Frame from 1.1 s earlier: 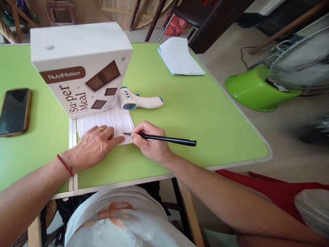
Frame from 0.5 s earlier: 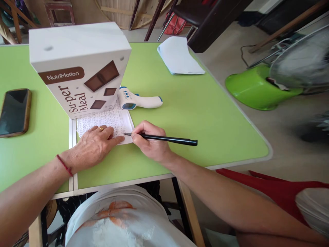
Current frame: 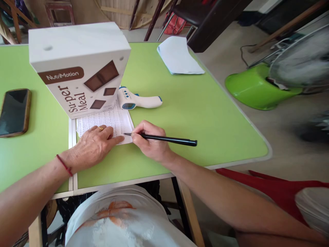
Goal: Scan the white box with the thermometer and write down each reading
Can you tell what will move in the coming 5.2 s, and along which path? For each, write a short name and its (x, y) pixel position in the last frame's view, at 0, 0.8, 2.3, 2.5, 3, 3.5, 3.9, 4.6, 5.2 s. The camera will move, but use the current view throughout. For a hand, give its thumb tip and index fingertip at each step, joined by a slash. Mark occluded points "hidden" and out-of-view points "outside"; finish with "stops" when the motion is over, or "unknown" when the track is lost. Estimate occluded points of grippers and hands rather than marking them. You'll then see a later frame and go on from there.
white NutriMotion Super Meal box: (83, 72) (83, 72) (83, 79) (85, 80) (85, 83) (108, 125) (109, 129) stops
black pen: (161, 139) (162, 137) (132, 126) stops
left hand: (110, 142)/(122, 139) (110, 142)/(122, 138) (80, 102)/(60, 69) (82, 102)/(62, 77) (81, 102)/(63, 79) (96, 138)/(103, 103) (101, 145)/(108, 106) (98, 151)/(111, 113) (98, 146)/(107, 115)
right hand: (134, 135)/(137, 139) (135, 133)/(138, 137) (149, 126)/(147, 132) (151, 124)/(146, 128) (139, 107)/(134, 95) unknown

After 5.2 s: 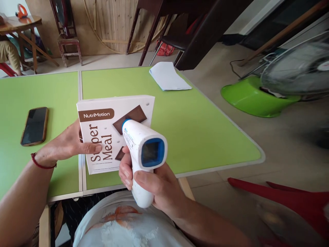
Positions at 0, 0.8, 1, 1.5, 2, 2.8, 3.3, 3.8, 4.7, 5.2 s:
white NutriMotion Super Meal box: (114, 134) (86, 97) (92, 101) stops
white and blue infrared thermometer: (143, 155) (134, 111) (133, 114) stops
black pen: (134, 135) (134, 135) (134, 135) (135, 135) (161, 138) (159, 144) (159, 144) (159, 144) (160, 144) (162, 143)
left hand: (105, 149)/(112, 125) (86, 120)/(68, 92) (88, 123)/(74, 96) (94, 128)/(78, 103) (122, 157)/(126, 149) stops
right hand: (133, 175)/(128, 170) (132, 119)/(135, 107) (132, 120)/(134, 112) (139, 135)/(141, 137) (138, 139)/(138, 137) (134, 142)/(139, 147) (134, 143)/(139, 147) (135, 143)/(140, 147) (135, 142)/(141, 146) (137, 141)/(142, 145)

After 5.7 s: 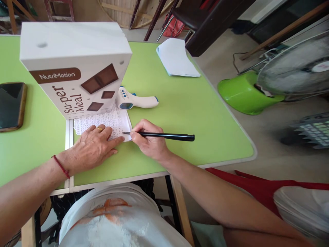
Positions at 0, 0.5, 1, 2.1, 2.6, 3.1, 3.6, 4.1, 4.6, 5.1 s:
white NutriMotion Super Meal box: (80, 71) (80, 71) (80, 71) (80, 71) (80, 71) (84, 75) (98, 124) (100, 127) stops
white and blue infrared thermometer: (135, 101) (135, 101) (135, 101) (135, 101) (135, 101) (133, 99) hidden (131, 188) (120, 174) (122, 167)
black pen: (159, 135) (159, 135) (169, 135) (158, 151) (149, 146) stops
left hand: (115, 150)/(121, 139) (114, 150)/(121, 139) (114, 150)/(118, 140) (113, 175)/(113, 140) (74, 125)/(55, 111) (80, 103)/(61, 71) (87, 140)/(77, 115) (90, 152)/(80, 123) (90, 153)/(79, 124) (89, 152)/(79, 126)
right hand: (132, 132)/(137, 137) (133, 132)/(137, 137) (137, 129)/(139, 132) (131, 138)/(124, 133) (145, 119)/(134, 120) (141, 103)/(130, 92) (175, 149)/(174, 123) (117, 189)/(114, 175) (108, 184)/(110, 180) (106, 183)/(108, 172)

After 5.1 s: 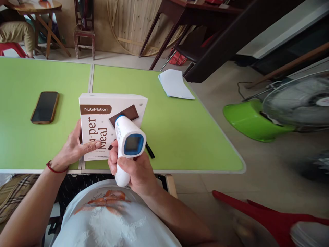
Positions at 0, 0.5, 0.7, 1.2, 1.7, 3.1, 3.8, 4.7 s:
white NutriMotion Super Meal box: (111, 127) (110, 127) (110, 127) (102, 119) (101, 90) (109, 93) stops
white and blue infrared thermometer: (128, 145) (127, 145) (126, 145) (127, 143) (134, 115) (143, 116) stops
black pen: (149, 149) (149, 149) (149, 149) (149, 149) (149, 149) (158, 139) (157, 146) (158, 148)
left hand: (103, 143)/(96, 125) (103, 143)/(97, 127) (102, 143)/(95, 125) (98, 138)/(89, 119) (97, 113)/(83, 89) (135, 171)/(130, 146) stops
right hand: (115, 160)/(116, 156) (113, 160)/(114, 154) (114, 160)/(114, 154) (122, 167)/(119, 156) (138, 121)/(135, 112) (136, 142)/(135, 140) (134, 143)/(136, 147) (134, 144)/(137, 148)

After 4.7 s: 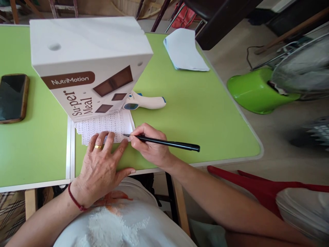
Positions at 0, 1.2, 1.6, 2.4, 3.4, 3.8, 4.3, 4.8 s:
white NutriMotion Super Meal box: (92, 71) (92, 71) (92, 71) (92, 71) (91, 78) (91, 80) (98, 100) (102, 101)
white and blue infrared thermometer: (142, 102) (142, 102) (142, 102) (142, 102) (142, 102) (134, 101) hidden (119, 127)
black pen: (161, 142) (164, 142) (168, 140) (168, 140) (134, 128) (149, 128) stops
right hand: (131, 137)/(134, 141) (132, 137)/(136, 142) (133, 135)/(137, 140) (133, 135)/(137, 141) (149, 125)/(142, 127) (141, 110)/(134, 94) (153, 130)/(147, 106) (105, 141)/(107, 130)

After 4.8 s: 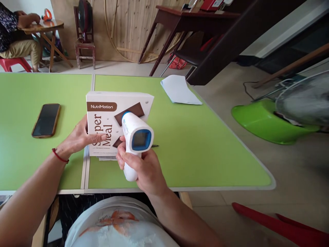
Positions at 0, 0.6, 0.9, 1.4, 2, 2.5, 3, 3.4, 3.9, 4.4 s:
white NutriMotion Super Meal box: (118, 123) (117, 124) (117, 124) (117, 124) (118, 122) (109, 106) (114, 105) stops
white and blue infrared thermometer: (135, 141) (134, 140) (134, 140) (134, 141) (135, 140) (145, 128) (145, 130) (148, 129) stops
black pen: (155, 145) (155, 145) (155, 145) (155, 145) (155, 145) (155, 145) (155, 145) (144, 142) (165, 156) (159, 158)
left hand: (108, 138)/(108, 121) (109, 138)/(109, 125) (109, 138)/(108, 128) (109, 140)/(108, 127) (107, 143)/(105, 122) (104, 129)/(93, 107) unknown
right hand: (120, 154)/(121, 145) (117, 152)/(119, 148) (117, 152)/(118, 147) (116, 152)/(118, 145) (119, 153)/(119, 146) (145, 135)/(145, 121) (147, 136)/(144, 131) (152, 145)/(150, 147) (144, 158)/(146, 158) (140, 158)/(144, 162)

